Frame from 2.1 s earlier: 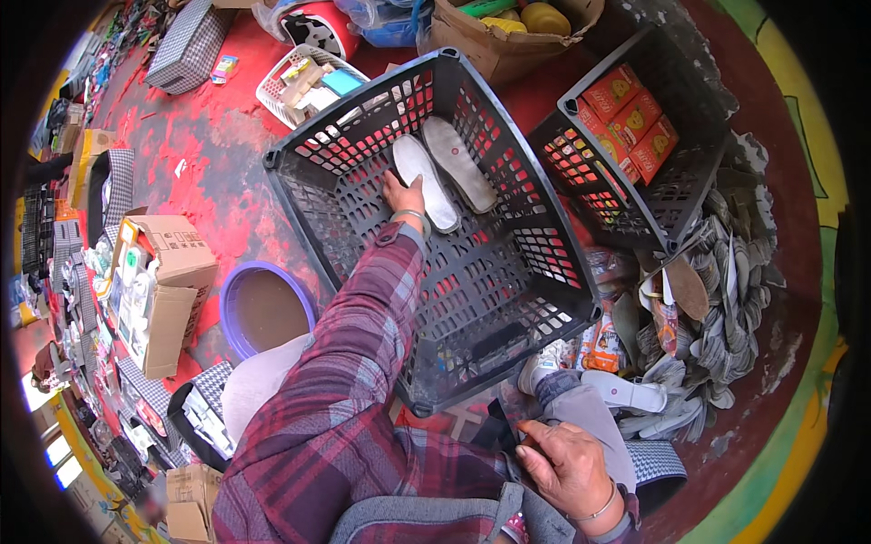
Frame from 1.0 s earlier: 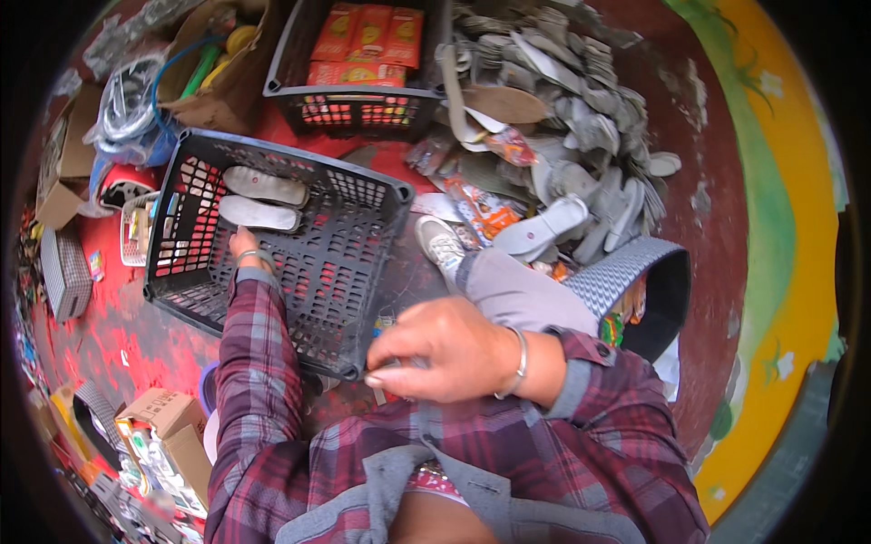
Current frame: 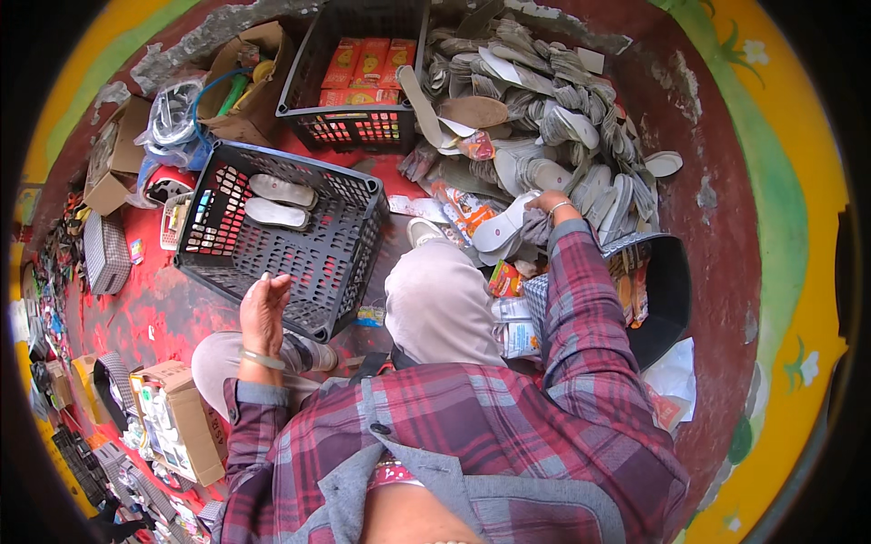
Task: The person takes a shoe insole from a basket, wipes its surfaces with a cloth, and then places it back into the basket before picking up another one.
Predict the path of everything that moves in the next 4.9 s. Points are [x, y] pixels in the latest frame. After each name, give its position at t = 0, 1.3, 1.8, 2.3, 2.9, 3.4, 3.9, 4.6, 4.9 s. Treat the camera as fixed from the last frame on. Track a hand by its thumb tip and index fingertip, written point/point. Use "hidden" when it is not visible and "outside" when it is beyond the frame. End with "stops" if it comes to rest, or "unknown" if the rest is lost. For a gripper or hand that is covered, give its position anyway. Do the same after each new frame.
white insole stack with purple sticker: [506, 223] [203, 379] [206, 404] [215, 377] [226, 350] [223, 338] [221, 334] [204, 396] [219, 406]
thin white string: hidden [259, 361] [274, 391] [280, 361] hidden hidden hidden [250, 406] [267, 424]
left hand: [263, 276]/[274, 280] [187, 367]/[199, 324] [209, 371]/[223, 331] [214, 331]/[224, 309] [241, 324]/[246, 304] [226, 317]/[233, 298] [222, 316]/[232, 295] [167, 376]/[200, 353] [187, 368]/[235, 346]
right hand: [523, 209]/[538, 205] [287, 376]/[260, 356] [281, 399]/[272, 397] [290, 383]/[268, 376] [316, 380]/[316, 373] [298, 374]/[297, 371] [317, 368]/[313, 361] [271, 415]/[253, 412] [290, 422]/[282, 421]

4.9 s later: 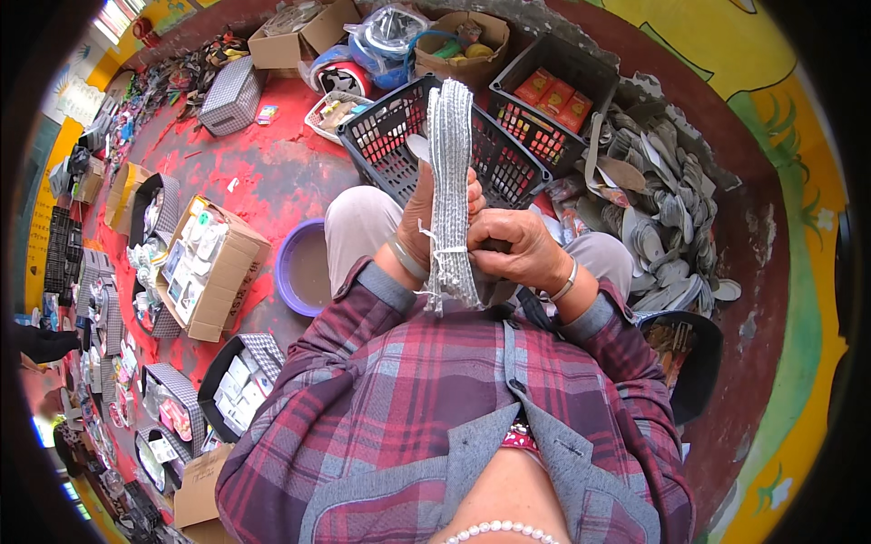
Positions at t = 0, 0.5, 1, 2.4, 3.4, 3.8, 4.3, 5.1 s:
white insole stack with purple sticker: [450, 193] [451, 185] [458, 183] [433, 179] [441, 176] [436, 161] [398, 163] [419, 239]
thin white string: [448, 249] [474, 249] [477, 256] [496, 218] [509, 199] [526, 206] hidden hidden
left hand: [410, 161]/[468, 178] [426, 154]/[459, 151] [450, 155]/[471, 155] [415, 154]/[433, 154] [410, 153]/[432, 148] [425, 149]/[434, 134] [345, 146]/[384, 129] [429, 256]/[443, 236]
right hand: [473, 258]/[472, 251] [497, 238]/[493, 223] [496, 260]/[496, 253] [509, 244]/[510, 245] [513, 220]/[519, 217] [528, 217]/[525, 223] [549, 236]/[553, 235] [497, 189]/[484, 140]

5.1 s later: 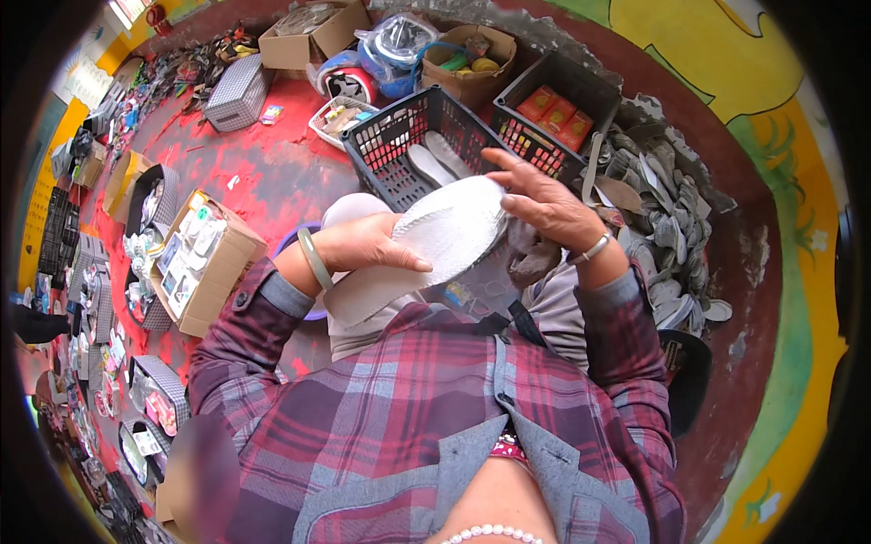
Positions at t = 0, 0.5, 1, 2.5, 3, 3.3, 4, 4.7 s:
white insole stack with purple sticker: [419, 248] [408, 306] [404, 310] [403, 253] [445, 268] [451, 253] [460, 241] [457, 230]
grey cloth: [532, 254] [532, 254] [532, 254] [532, 254] [532, 254] [532, 254] [454, 228] [518, 154]
left hand: [428, 265]/[441, 246] [412, 299]/[426, 290] [421, 283]/[429, 283] [336, 252]/[340, 236] [412, 266]/[436, 250] [447, 259]/[472, 234] [453, 221]/[471, 201] [456, 218]/[466, 196]
right hand: [498, 203]/[487, 155] [472, 275]/[460, 258] [462, 278]/[451, 266] [472, 232]/[465, 216] [505, 213]/[488, 196] [513, 190]/[500, 176] [454, 260]/[438, 230] [536, 138]/[534, 122]

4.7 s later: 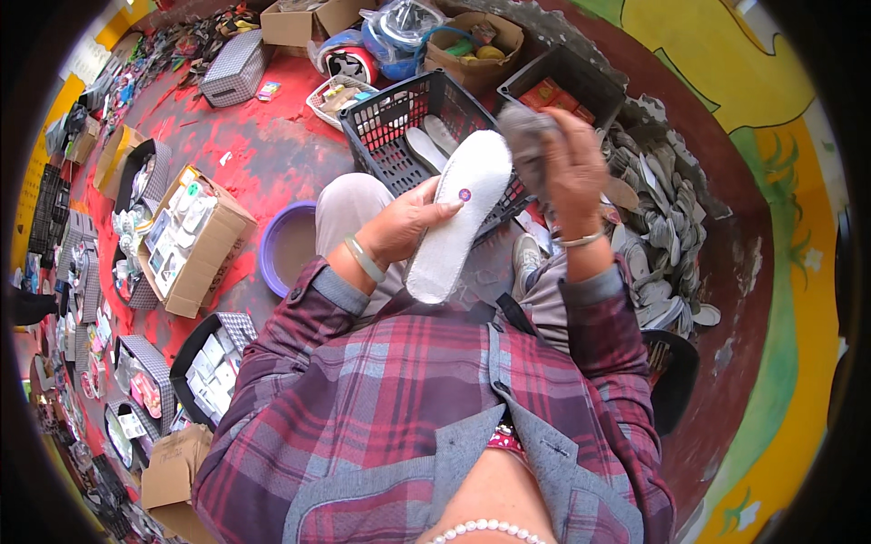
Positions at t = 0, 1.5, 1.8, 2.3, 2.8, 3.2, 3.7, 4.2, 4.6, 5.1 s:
white insole stack with purple sticker: [459, 216] [449, 189] [423, 179] [455, 186] [427, 180] [419, 169] [409, 163] [471, 213] [468, 216] [468, 231]
grey cloth: [528, 144] [440, 154] [431, 252] [518, 115] [453, 240] [495, 182] [502, 230] [526, 217] [543, 193] [482, 161]
left hand: [460, 204]/[470, 182] [435, 166]/[444, 154] [405, 163]/[414, 150] [431, 169]/[454, 154] [407, 168]/[422, 154] [393, 154]/[408, 140] [387, 148]/[420, 143] [449, 180]/[492, 193] [465, 225]/[485, 192] [474, 243]/[492, 205]
right hand: [547, 129]/[547, 113] [467, 165]/[458, 151] [457, 258]/[442, 253] [534, 118]/[522, 91] [478, 247]/[461, 240] [520, 196]/[501, 185] [511, 205]/[499, 188] [539, 165]/[514, 161] [563, 149]/[548, 154] [505, 185]/[502, 167]

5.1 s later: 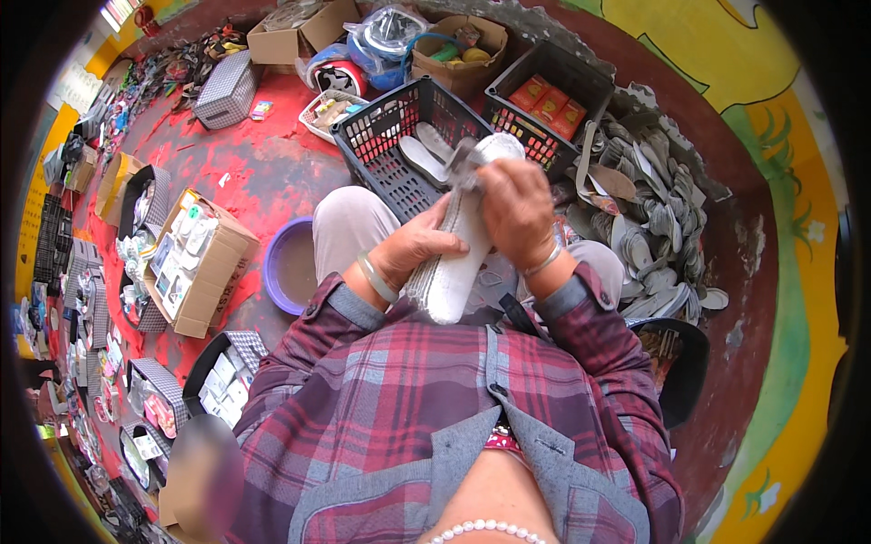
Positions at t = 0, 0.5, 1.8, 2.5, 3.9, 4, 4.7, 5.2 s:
white insole stack with purple sticker: [460, 234] [456, 217] [467, 211] [454, 198] [424, 191] [429, 195] [461, 225] [452, 221]
grey cloth: [465, 163] [497, 127] [492, 135] [487, 148] [516, 189] [546, 181] [516, 123] [516, 164]
left hand: [466, 245]/[482, 206] [453, 215]/[472, 191] [449, 180]/[470, 178] [436, 168]/[452, 164] [412, 163]/[447, 165] [416, 168]/[452, 168] [462, 204]/[483, 190] [456, 205]/[468, 177]
right hand: [492, 186]/[486, 167] [516, 124]/[511, 113] [509, 140]/[500, 126] [502, 163]/[484, 146] [543, 211]/[530, 193] [563, 195]/[552, 166] [539, 122]/[531, 102] [525, 201]/[511, 181]

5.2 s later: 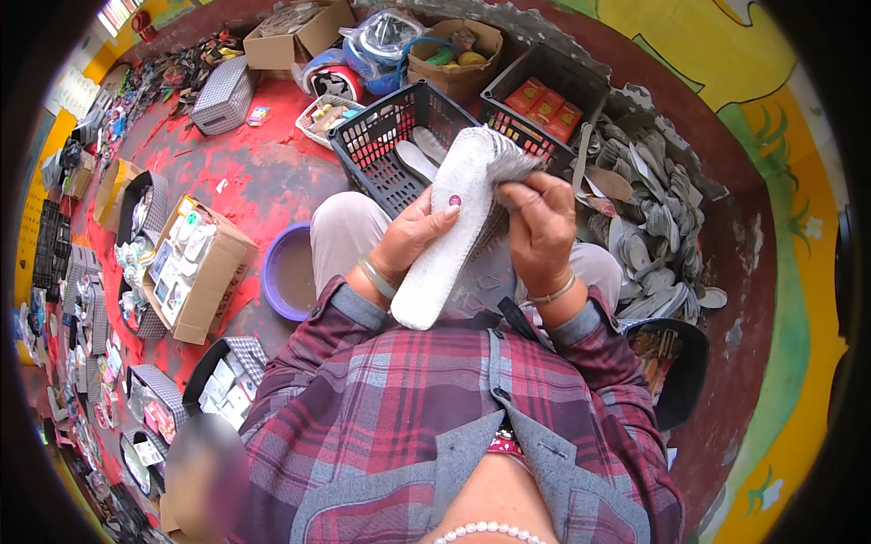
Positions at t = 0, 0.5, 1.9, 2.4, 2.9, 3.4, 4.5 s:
white insole stack with purple sticker: [450, 226] [472, 187] [452, 217] [451, 215] [450, 224] [420, 192] [474, 199]
grey cloth: [514, 169] [554, 183] [521, 233] [523, 209] [498, 132] [453, 235] hidden
left hand: [455, 210]/[467, 182] [453, 222]/[452, 183] [438, 255]/[434, 215] [431, 250]/[429, 212] [451, 208]/[459, 185] [403, 167]/[420, 156] [440, 156]/[491, 165]
right hand: [523, 205]/[509, 185] [575, 180]/[569, 151] [549, 232]/[534, 216] [538, 224]/[521, 206] [517, 152]/[505, 125] [472, 252]/[458, 233] [509, 233]/[464, 231]

